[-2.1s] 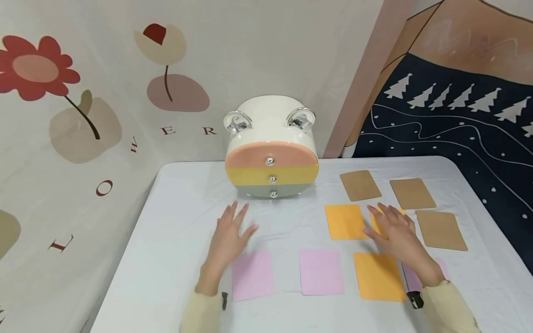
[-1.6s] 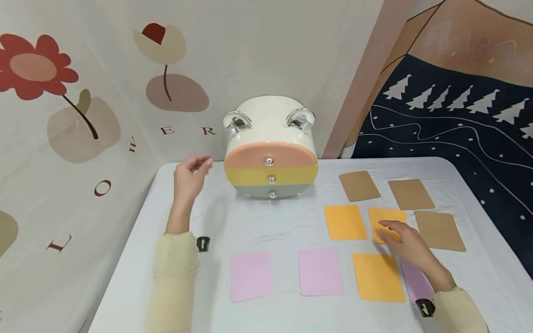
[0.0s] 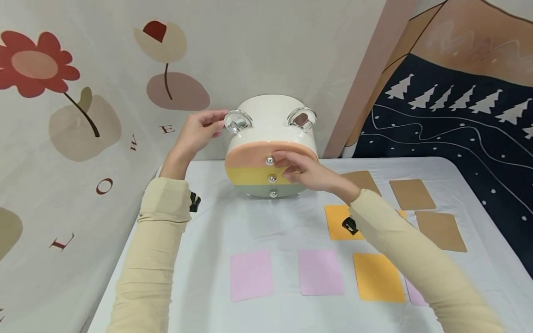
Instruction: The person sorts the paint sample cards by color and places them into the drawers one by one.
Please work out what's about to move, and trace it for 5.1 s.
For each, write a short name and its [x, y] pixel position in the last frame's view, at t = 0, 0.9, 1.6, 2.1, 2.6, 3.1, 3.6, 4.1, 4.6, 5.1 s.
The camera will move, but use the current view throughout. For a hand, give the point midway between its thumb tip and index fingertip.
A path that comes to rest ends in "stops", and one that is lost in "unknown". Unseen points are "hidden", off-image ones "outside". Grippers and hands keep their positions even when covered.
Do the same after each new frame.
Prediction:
peach drawer: [270, 154] [269, 173] [269, 183] stops
pink card: [416, 296] [416, 296] [416, 296] [416, 296] [416, 296] [416, 296] [425, 282] [384, 219] [352, 170] [303, 171]
right hand: [273, 168] [271, 195] [278, 219] [343, 200] [409, 230] [428, 263] [439, 268] unknown

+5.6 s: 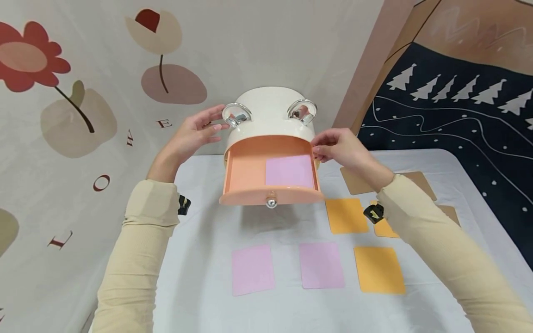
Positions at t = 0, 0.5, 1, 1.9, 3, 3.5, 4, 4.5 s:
pink card: [321, 265] [321, 265] [321, 265] [324, 264] [345, 151] [293, 164] [286, 172] [286, 172]
right hand: [306, 148] [353, 189] [338, 243] [333, 241] [359, 128] [304, 140] [308, 145] [326, 192]

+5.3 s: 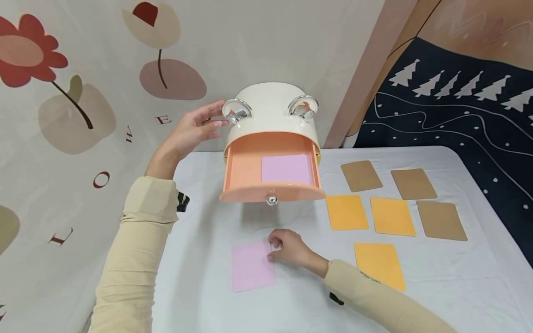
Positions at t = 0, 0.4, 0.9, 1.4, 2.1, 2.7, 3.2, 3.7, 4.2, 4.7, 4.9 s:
peach drawer: [269, 186] [269, 186] [269, 186] [269, 186] [269, 186] [269, 186] [269, 186] [269, 186] [269, 187] [271, 171] [272, 158]
pink card: [254, 266] [252, 267] [270, 272] [341, 240] [358, 156] [288, 161] [283, 165] stops
right hand: [261, 252] [258, 255] [276, 244] [345, 213] [373, 132] [303, 137] [312, 145] [316, 194] [285, 216] [275, 194] [276, 174]

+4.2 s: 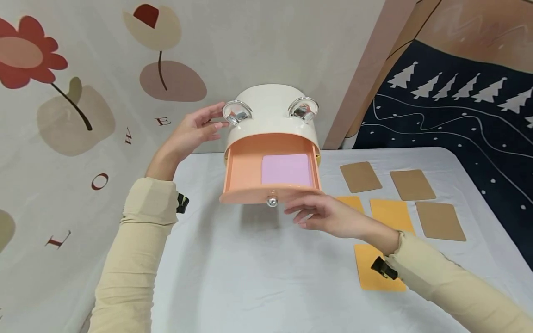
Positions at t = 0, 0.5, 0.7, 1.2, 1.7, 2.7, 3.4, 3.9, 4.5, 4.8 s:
peach drawer: [270, 188] [271, 173] [272, 159] [272, 148] stops
yellow drawer: hidden hidden hidden [270, 170] [269, 170] [273, 188] [272, 192] stops
right hand: [286, 217] [276, 195] [276, 176] [275, 166] [269, 179] [270, 223] [289, 224] [360, 213] [386, 254] [385, 258]

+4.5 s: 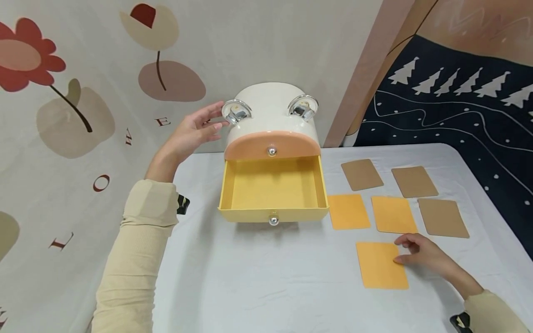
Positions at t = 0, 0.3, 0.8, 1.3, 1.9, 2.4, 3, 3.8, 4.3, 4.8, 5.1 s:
orange card: [382, 265] [382, 268] [382, 268] [384, 251] [364, 172] [306, 177] [293, 189] stops
right hand: [388, 252] [387, 256] [388, 254] [396, 229] [378, 147] [319, 152] [315, 158] [381, 182] [400, 204] [399, 208] [405, 208]

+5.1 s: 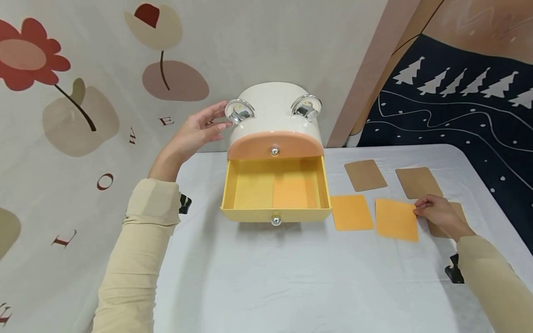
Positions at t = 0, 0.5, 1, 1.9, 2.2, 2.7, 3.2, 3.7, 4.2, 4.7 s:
orange card: [396, 220] [407, 206] [378, 167] [300, 185] [297, 191] stops
orange card: [352, 213] [352, 213] [352, 213] [352, 213] [352, 213] [352, 213] [352, 213] [352, 216] [353, 217] [374, 175]
right hand: [409, 210] [423, 191] [395, 145] [313, 162] [319, 163] [353, 185] [355, 202] [355, 205] [364, 200] [388, 157]

